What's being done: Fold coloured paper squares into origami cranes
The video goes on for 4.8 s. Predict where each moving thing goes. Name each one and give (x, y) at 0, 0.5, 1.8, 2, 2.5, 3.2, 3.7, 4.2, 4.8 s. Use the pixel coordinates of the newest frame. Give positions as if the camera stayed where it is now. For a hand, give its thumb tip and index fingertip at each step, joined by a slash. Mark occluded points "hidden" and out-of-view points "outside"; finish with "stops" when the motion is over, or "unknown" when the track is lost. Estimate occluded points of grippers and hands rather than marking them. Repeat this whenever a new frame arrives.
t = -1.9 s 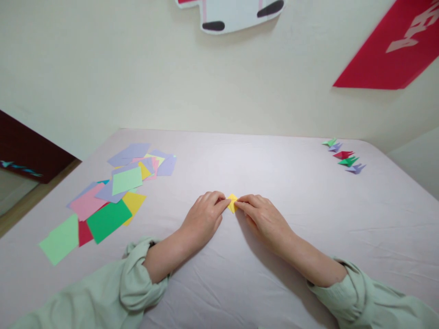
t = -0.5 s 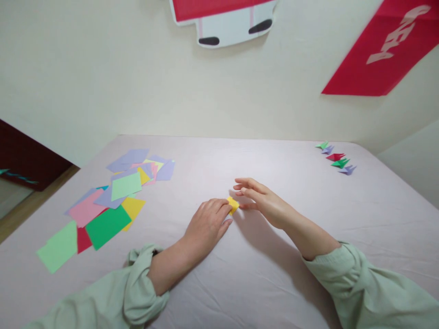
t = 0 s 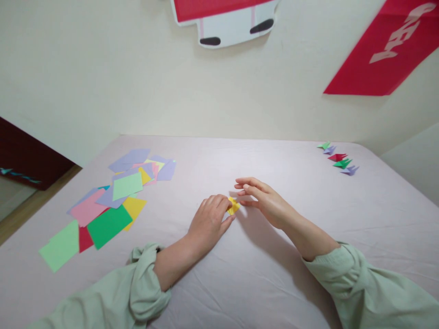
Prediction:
folded yellow origami paper: (233, 206) (232, 206) (239, 199) stops
left hand: (234, 216)/(232, 211) (234, 216)/(231, 211) (234, 215)/(242, 209) (234, 220)/(243, 207) stops
right hand: (243, 186)/(236, 183) (243, 183)/(235, 185) (241, 192)/(234, 191) (249, 192)/(241, 190) (251, 203)/(244, 202) (246, 198)/(246, 201) stops

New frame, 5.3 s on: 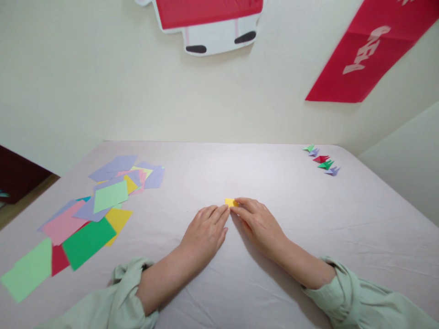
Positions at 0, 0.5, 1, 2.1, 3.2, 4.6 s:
folded yellow origami paper: (230, 203) (232, 203) (230, 204) (223, 212) stops
left hand: (226, 227)/(231, 211) (224, 226)/(231, 212) (222, 209)/(227, 200) (217, 211)/(225, 210) (220, 209)/(220, 212) (217, 205)/(218, 208)
right hand: (242, 215)/(230, 210) (247, 215)/(237, 209) (240, 219)/(231, 211) (233, 224)/(223, 216) (233, 228)/(224, 226) (232, 232)/(223, 227)

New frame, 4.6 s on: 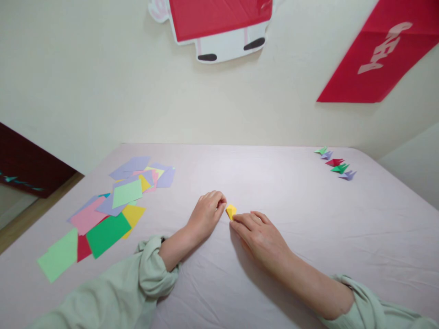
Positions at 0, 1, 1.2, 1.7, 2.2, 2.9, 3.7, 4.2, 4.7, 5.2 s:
left hand: (225, 205)/(226, 208) (216, 228)/(232, 218) (216, 227)/(233, 218) (220, 221)/(232, 214) (213, 221)/(228, 207) (213, 223)/(230, 214) (221, 218)/(225, 217) (228, 224)/(232, 215) (233, 213)/(233, 206) (232, 214)/(236, 212)
right hand: (239, 232)/(231, 227) (238, 232)/(230, 226) (237, 232)/(230, 226) (239, 231)/(231, 227) (239, 231)/(231, 227) (239, 229)/(231, 224) (236, 219)/(228, 212) (244, 224)/(231, 217) (242, 217)/(233, 210) (243, 217)/(234, 211)

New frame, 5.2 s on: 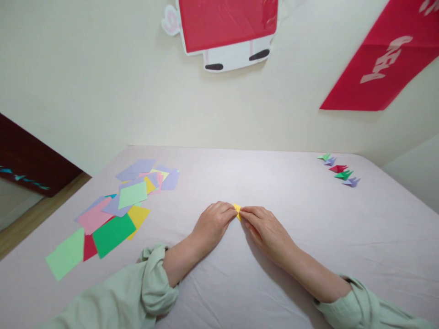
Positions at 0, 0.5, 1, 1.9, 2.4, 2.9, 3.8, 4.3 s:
folded yellow origami paper: (237, 210) (237, 210) (236, 211) (235, 210) (237, 211) (236, 200) (237, 195) (236, 196)
left hand: (234, 218)/(239, 216) (232, 218)/(240, 215) (234, 227)/(242, 216) (232, 218)/(233, 206) (233, 211)/(231, 208) (237, 200)/(234, 203) (231, 200)/(232, 200) (236, 200)/(236, 202)
right hand: (246, 222)/(236, 215) (246, 227)/(237, 223) (248, 228)/(238, 227) (244, 209)/(240, 208) (242, 207)/(241, 209) (240, 200)/(240, 202) (240, 197)/(241, 200) (239, 197)/(240, 197)

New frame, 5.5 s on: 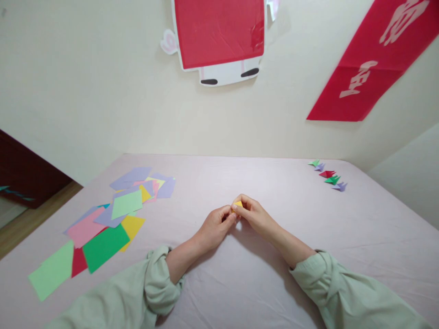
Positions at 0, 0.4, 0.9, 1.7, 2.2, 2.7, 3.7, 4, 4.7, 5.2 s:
folded yellow origami paper: (238, 205) (238, 210) (234, 202) (234, 209) (230, 210) stops
left hand: (239, 212)/(234, 224) (240, 214)/(233, 225) (236, 209)/(231, 222) (233, 211)/(230, 207) (229, 214)/(228, 208) (227, 212)/(228, 208) (224, 213)/(229, 210) (224, 210)/(228, 209) (225, 216)/(229, 211) (225, 213)/(225, 212)
right hand: (233, 203)/(237, 211) (237, 195)/(239, 211) (237, 198)/(240, 211) (236, 203)/(240, 215) (235, 204)/(239, 216) (238, 208)/(232, 203) (235, 206)/(234, 207) (233, 206)/(233, 205) (235, 212)/(230, 208) (232, 215)/(228, 209)

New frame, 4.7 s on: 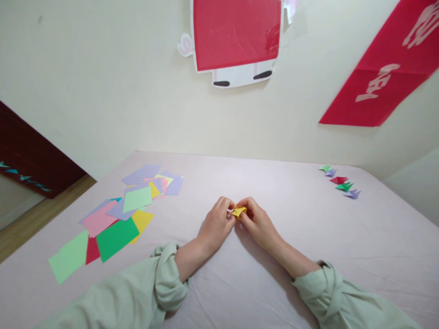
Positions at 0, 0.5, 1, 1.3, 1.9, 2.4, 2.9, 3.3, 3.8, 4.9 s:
left hand: (231, 216)/(235, 211) (231, 214)/(232, 212) (237, 211)/(234, 208) (234, 207)/(232, 207) (233, 208)/(232, 209) (233, 210)/(232, 210) (234, 211)/(232, 211) (234, 208)/(236, 211) stops

